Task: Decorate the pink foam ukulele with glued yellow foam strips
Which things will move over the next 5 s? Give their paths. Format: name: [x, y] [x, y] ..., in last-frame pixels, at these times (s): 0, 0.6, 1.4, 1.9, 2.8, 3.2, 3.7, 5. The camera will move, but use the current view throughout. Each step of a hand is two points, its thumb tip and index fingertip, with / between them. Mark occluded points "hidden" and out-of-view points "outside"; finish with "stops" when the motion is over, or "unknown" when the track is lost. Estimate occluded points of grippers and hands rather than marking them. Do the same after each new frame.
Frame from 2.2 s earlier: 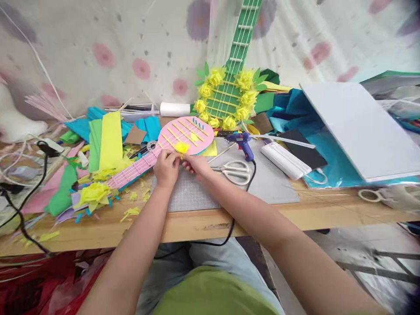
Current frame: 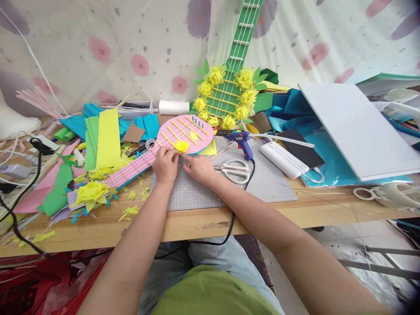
left hand: [176, 154]/[178, 153] [176, 153]/[175, 150] [173, 149]/[174, 144] [173, 149]/[173, 143] [180, 137]/[179, 138] [213, 150]/[209, 149] [191, 132]/[188, 132] unknown
right hand: [184, 163]/[181, 155] [182, 161]/[181, 155] [184, 160]/[181, 154] [186, 159]/[183, 154] [220, 149]/[225, 153] [229, 146]/[231, 154] [238, 151]/[252, 159] [234, 144]/[239, 147]

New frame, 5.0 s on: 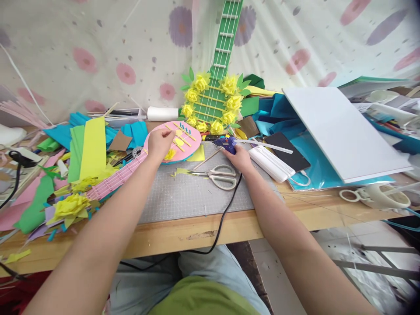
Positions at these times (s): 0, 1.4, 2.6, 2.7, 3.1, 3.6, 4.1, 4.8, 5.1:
blue hot glue gun: [226, 144] [203, 156] [231, 141] [231, 141] [228, 142] stops
thin yellow foam strip: hidden [173, 161] [146, 156] [149, 158] stops
right hand: [222, 150]/[227, 152] [198, 164]/[198, 159] [224, 144]/[227, 151] [224, 145]/[226, 151] [222, 147]/[225, 152] stops

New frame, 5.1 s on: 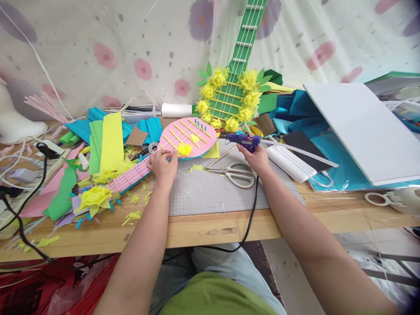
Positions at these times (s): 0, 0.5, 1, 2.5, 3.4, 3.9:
left hand: [174, 152]/[176, 158] [176, 154]/[178, 157] [174, 158]/[179, 156] [168, 155]/[156, 134] [181, 143]/[180, 146] [162, 125]/[164, 137]

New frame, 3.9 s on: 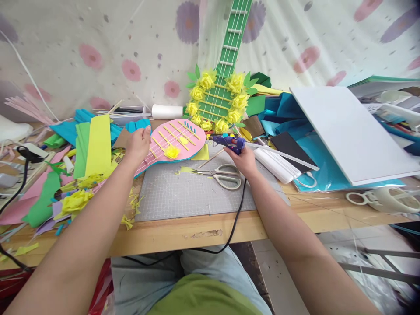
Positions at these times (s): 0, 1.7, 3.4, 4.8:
blue hot glue gun: [230, 143] [229, 142] [225, 153] [237, 142]
thin yellow foam strip: hidden hidden [197, 162] [169, 143]
right hand: [224, 148]/[228, 149] [224, 147]/[229, 150] [223, 161]/[229, 162] [230, 146]/[236, 155]

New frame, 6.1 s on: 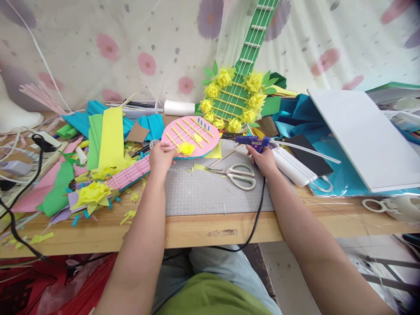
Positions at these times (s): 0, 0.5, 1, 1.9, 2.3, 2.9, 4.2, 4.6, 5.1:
thin yellow foam strip: hidden hidden hidden hidden hidden hidden hidden [196, 134] [194, 124]
left hand: [176, 151]/[170, 146] [178, 150]/[171, 146] [177, 147]/[172, 145] [171, 141]/[176, 145] [169, 140]/[175, 144] [168, 138]/[172, 142] [199, 138]/[197, 134] [195, 134]/[193, 134] [195, 129]/[194, 126]

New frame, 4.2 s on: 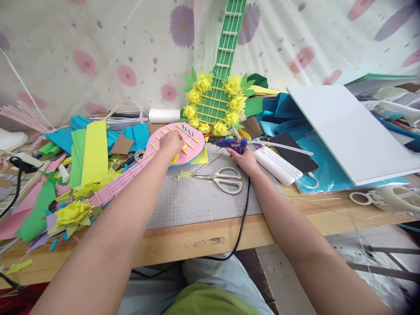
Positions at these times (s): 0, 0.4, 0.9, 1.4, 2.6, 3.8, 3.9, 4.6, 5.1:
blue hot glue gun: [233, 144] [232, 144] [232, 144] [233, 144] [219, 156] [219, 157] [219, 157] [228, 147] [231, 148]
thin yellow foam strip: hidden [180, 142] [177, 133] [192, 161] [193, 163] [193, 164] [193, 164] [195, 163] [206, 165]
left hand: [183, 145]/[181, 142] [179, 142]/[177, 142] [177, 137]/[177, 135] [193, 163]/[190, 159] [192, 164]/[186, 160] [193, 164]/[187, 160] [193, 164]/[187, 160] [197, 166]/[191, 159] [201, 170]/[200, 156]
right hand: [227, 148]/[231, 156] [227, 148]/[231, 156] [226, 148]/[231, 156] [226, 149]/[230, 158] [215, 164]/[218, 162] [215, 165]/[218, 162] [215, 165]/[218, 162] [223, 154]/[232, 151] [212, 167]/[214, 161]

